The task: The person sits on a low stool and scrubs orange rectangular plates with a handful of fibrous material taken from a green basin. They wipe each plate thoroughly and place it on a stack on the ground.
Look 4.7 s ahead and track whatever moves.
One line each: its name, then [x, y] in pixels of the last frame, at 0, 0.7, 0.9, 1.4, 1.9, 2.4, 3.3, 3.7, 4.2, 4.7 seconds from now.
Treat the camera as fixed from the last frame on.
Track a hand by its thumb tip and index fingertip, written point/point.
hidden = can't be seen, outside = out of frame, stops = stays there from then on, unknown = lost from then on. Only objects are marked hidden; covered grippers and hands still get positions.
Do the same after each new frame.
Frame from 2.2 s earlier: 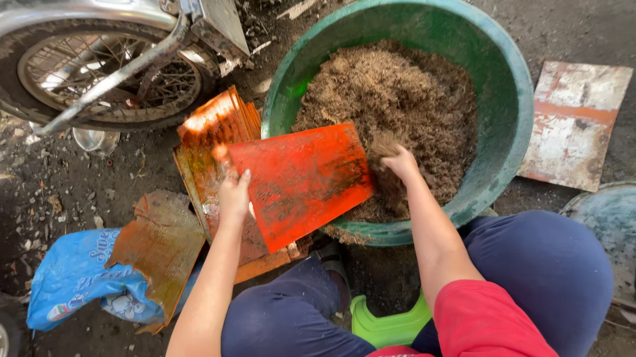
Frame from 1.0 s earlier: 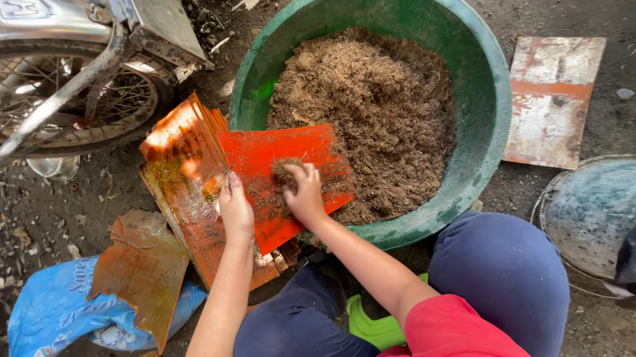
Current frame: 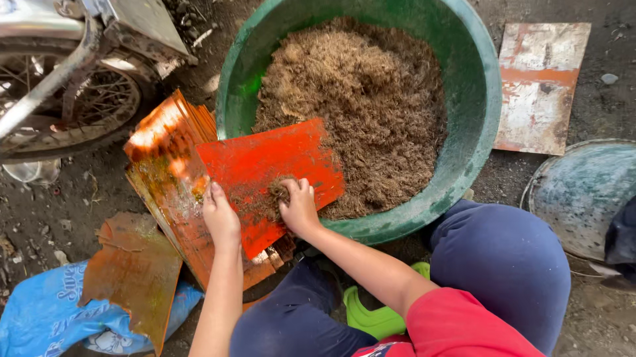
orange rectangular plate: [269, 181] [268, 185] [272, 185] [276, 178] [274, 188] [279, 170] [281, 171] [274, 168] [276, 159] [279, 159]
handful of brown fibre: [281, 190] [316, 144] [336, 140] [266, 154] [284, 147] [290, 205] [386, 176] [280, 141] [265, 189] [241, 147]
left hand: [214, 185]/[215, 179] [217, 188]/[218, 182] [218, 196]/[215, 190] [217, 180]/[222, 178] [218, 208]/[221, 200] [231, 187]/[233, 181] [242, 200]/[241, 187] [231, 196]/[234, 179] [237, 188]/[239, 172] [240, 188]/[243, 173]
right hand: [289, 203]/[289, 185] [314, 153]/[317, 138] [330, 147]/[335, 132] [267, 169]/[264, 149] [277, 150]/[288, 132] [302, 206]/[285, 193] [377, 194]/[373, 166] [270, 140]/[281, 120] [265, 200]/[260, 190] [241, 155]/[236, 150]

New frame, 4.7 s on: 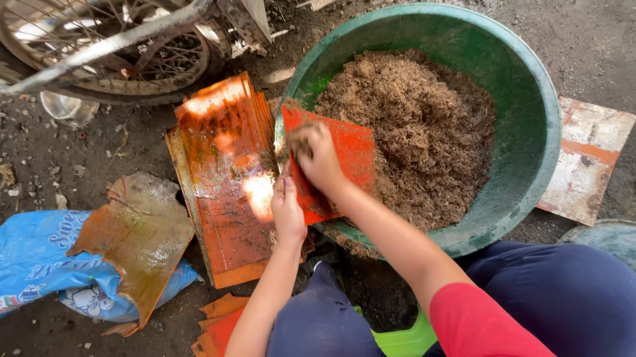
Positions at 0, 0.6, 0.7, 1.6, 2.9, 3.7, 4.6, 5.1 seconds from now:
orange rectangular plate: [330, 162] [323, 168] [322, 170] [318, 169] [313, 175] [316, 180] [327, 177] [328, 179]
handful of brown fibre: [301, 140] [315, 188] [335, 172] [295, 199] [366, 183] [369, 154] [376, 146] [391, 177]
left hand: [287, 178]/[290, 166] [279, 183]/[284, 169] [280, 184]/[282, 170] [268, 187]/[275, 176] [267, 192]/[270, 175] [275, 203]/[270, 187] [292, 198]/[286, 181] [300, 176]/[297, 175]
right hand: [298, 147]/[296, 141] [310, 196]/[310, 189] [330, 171]/[329, 167] [299, 213]/[292, 205] [359, 183]/[360, 178] [367, 152]/[365, 147] [369, 146]/[372, 134] [378, 180]/[378, 162]

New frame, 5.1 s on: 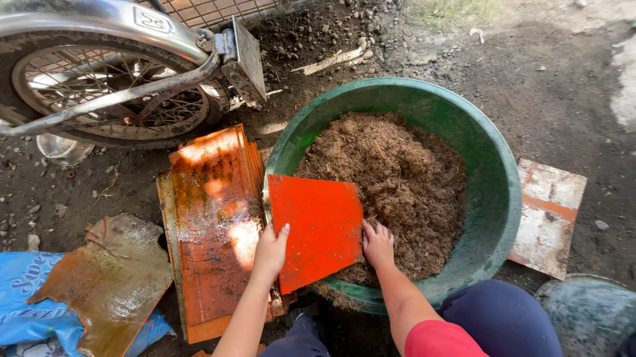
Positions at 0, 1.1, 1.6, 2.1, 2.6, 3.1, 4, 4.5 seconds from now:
orange rectangular plate: [313, 228] [278, 261] [279, 249] [284, 246] [286, 244] [286, 241] [290, 230] [299, 219]
handful of brown fibre: [374, 228] [308, 177] [347, 217] [336, 216] [271, 253] [377, 182] [309, 199] [307, 235]
left hand: [286, 224]/[283, 223] [225, 291]/[220, 282] [227, 284]/[219, 278] [234, 284]/[231, 278] [233, 284]/[224, 277] [238, 285]/[231, 279] [235, 302]/[246, 279] [258, 277]/[266, 262]
right hand: [361, 231]/[361, 213] [300, 191]/[293, 179] [334, 222]/[337, 204] [320, 231]/[314, 212] [267, 266]/[260, 248] [360, 188]/[363, 179] [290, 204]/[294, 187] [302, 248]/[290, 227]

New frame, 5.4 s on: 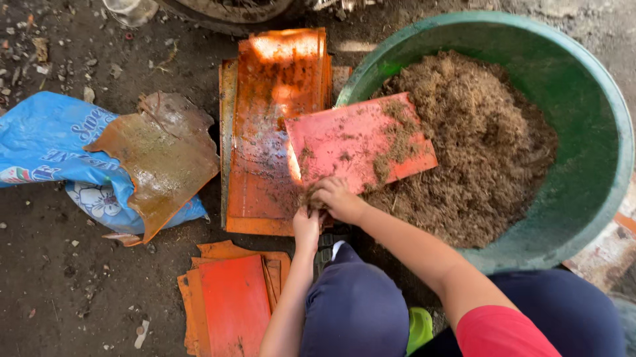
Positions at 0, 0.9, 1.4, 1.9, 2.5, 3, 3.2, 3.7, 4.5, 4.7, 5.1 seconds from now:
orange rectangular plate: [358, 145] [353, 146] [350, 152] [353, 142] [374, 131] [362, 151] [344, 150] [303, 107] [298, 63] [323, 23] [317, 88]
handful of brown fibre: [319, 194] [400, 153] [377, 120] [435, 188] [401, 131] [402, 124] [406, 136] [403, 149] hidden hidden hidden
left hand: [316, 203]/[318, 196] [301, 185]/[303, 185] [301, 177]/[294, 175] [309, 160]/[307, 155] [330, 137]/[322, 131] [320, 167]/[316, 158] [289, 169]/[286, 167] [230, 143]/[230, 135] [220, 83]/[216, 74] [223, 52]/[218, 42] [236, 105]/[230, 97]
right hand: [322, 202]/[311, 197] [391, 154]/[394, 147] [364, 121]/[360, 107] [418, 189]/[425, 168] [391, 139]/[404, 119] [399, 118]/[405, 106] [407, 129]/[410, 118] [400, 143]/[410, 135] [376, 197]/[387, 171] [375, 197]/[387, 171] [382, 196]/[394, 175]

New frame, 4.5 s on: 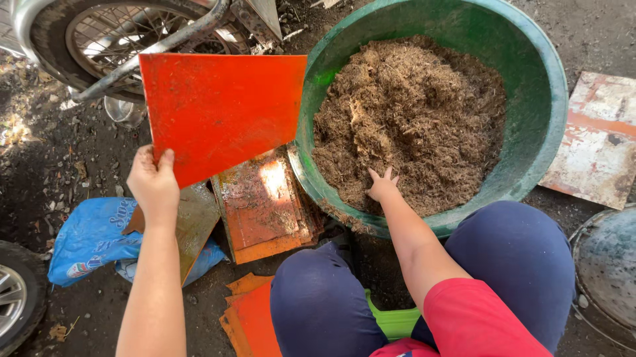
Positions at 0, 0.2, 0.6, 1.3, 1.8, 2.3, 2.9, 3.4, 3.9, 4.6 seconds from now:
orange rectangular plate: [221, 111] [218, 76] [233, 132] outside outside [234, 352] stops
worn orange rectangular plate: [258, 196] [258, 196] [258, 196] [258, 196] [258, 196] [258, 196] [258, 196] [231, 174] [228, 172] [231, 168]
left hand: [169, 149]/[164, 144] [156, 127]/[149, 122] [190, 160]/[183, 156] outside [272, 344]/outside [249, 232]/[243, 238] [259, 234]/[238, 239] [258, 234]/[240, 240] [274, 229]/[252, 233] [301, 193]/[306, 191]
right hand: [364, 192]/[368, 165] [363, 193]/[367, 166] [369, 190]/[375, 167] [375, 186]/[377, 171] [382, 184]/[386, 175] [382, 188]/[385, 183] [392, 195]/[395, 191] [393, 196]/[395, 192] [391, 196]/[395, 192] [388, 200]/[391, 197]

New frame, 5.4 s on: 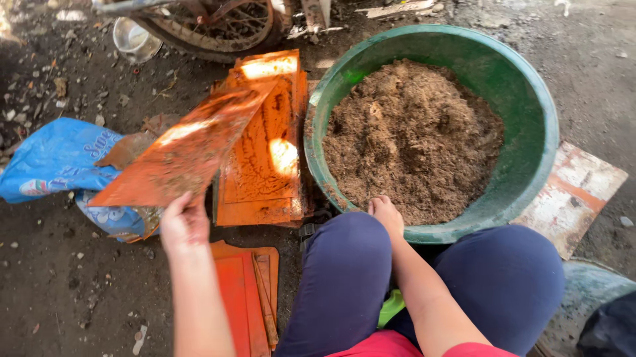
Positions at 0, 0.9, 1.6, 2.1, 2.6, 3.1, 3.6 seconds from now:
worn orange rectangular plate: [189, 147] [335, 116] [334, 116] [345, 110] [342, 122] [329, 126] [334, 120]
handful of brown fibre: hidden hidden hidden [419, 146] [290, 110] [397, 158] [294, 137]
left hand: [189, 191]/[184, 186] [269, 132]/[269, 123] [255, 115]/[247, 118] [287, 82]/[278, 90] [256, 86]/[260, 91] [251, 119]/[244, 112] [263, 104]/[254, 96]
right hand: [369, 203]/[372, 202] [388, 205]/[397, 201] [409, 208]/[435, 189] [406, 143]/[419, 129] [272, 113]/[284, 91] [390, 153]/[400, 151] [286, 141]/[296, 120]

